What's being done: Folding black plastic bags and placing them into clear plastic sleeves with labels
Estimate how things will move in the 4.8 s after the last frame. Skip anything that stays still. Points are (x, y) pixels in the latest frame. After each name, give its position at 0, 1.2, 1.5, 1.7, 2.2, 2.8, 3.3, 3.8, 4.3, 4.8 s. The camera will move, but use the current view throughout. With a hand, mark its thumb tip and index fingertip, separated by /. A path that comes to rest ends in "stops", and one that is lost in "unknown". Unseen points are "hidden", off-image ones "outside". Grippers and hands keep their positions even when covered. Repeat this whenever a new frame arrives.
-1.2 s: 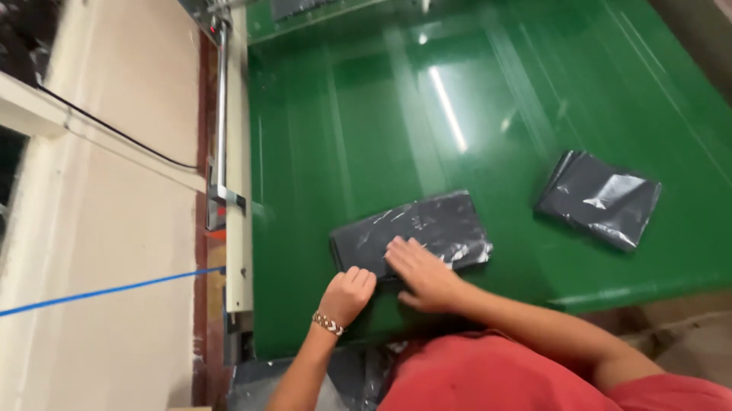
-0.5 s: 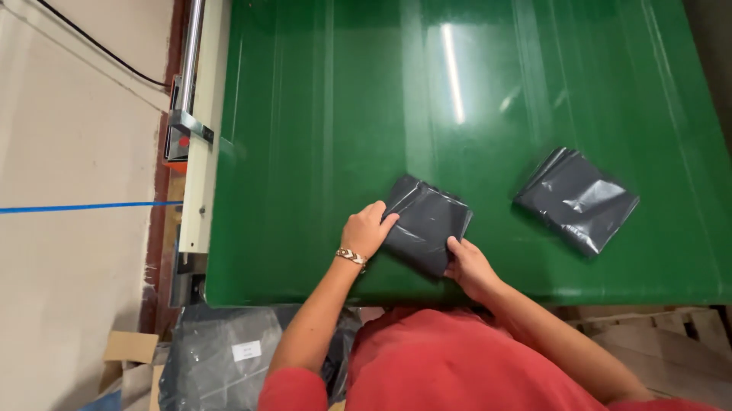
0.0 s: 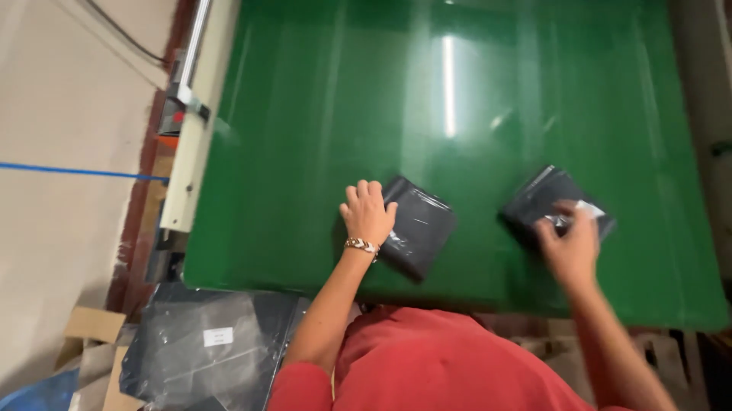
stack of folded black plastic bags: (555, 212) (416, 225) (413, 224) (413, 224) (413, 222) (425, 212) (423, 219) (405, 226) (392, 231) (398, 229)
white paper label: hidden hidden hidden (264, 333) hidden hidden hidden hidden (396, 231) (401, 227)
left hand: (399, 206)/(383, 195) (400, 202)/(378, 200) (409, 196)/(376, 189) (418, 194)/(391, 186) (254, 316)/(264, 311) (197, 259)/(190, 279) (196, 262)/(203, 279) (169, 326)/(169, 325) (379, 220)/(375, 223) (352, 234)/(345, 232)
right hand: (535, 224)/(551, 208) (437, 222)/(440, 202) (433, 222)/(439, 198) (430, 223)/(437, 192) (421, 214)/(421, 203) (431, 203)/(431, 197) (429, 209)/(428, 201) (414, 214)/(413, 202) (400, 220)/(398, 205) (398, 227)/(403, 211)

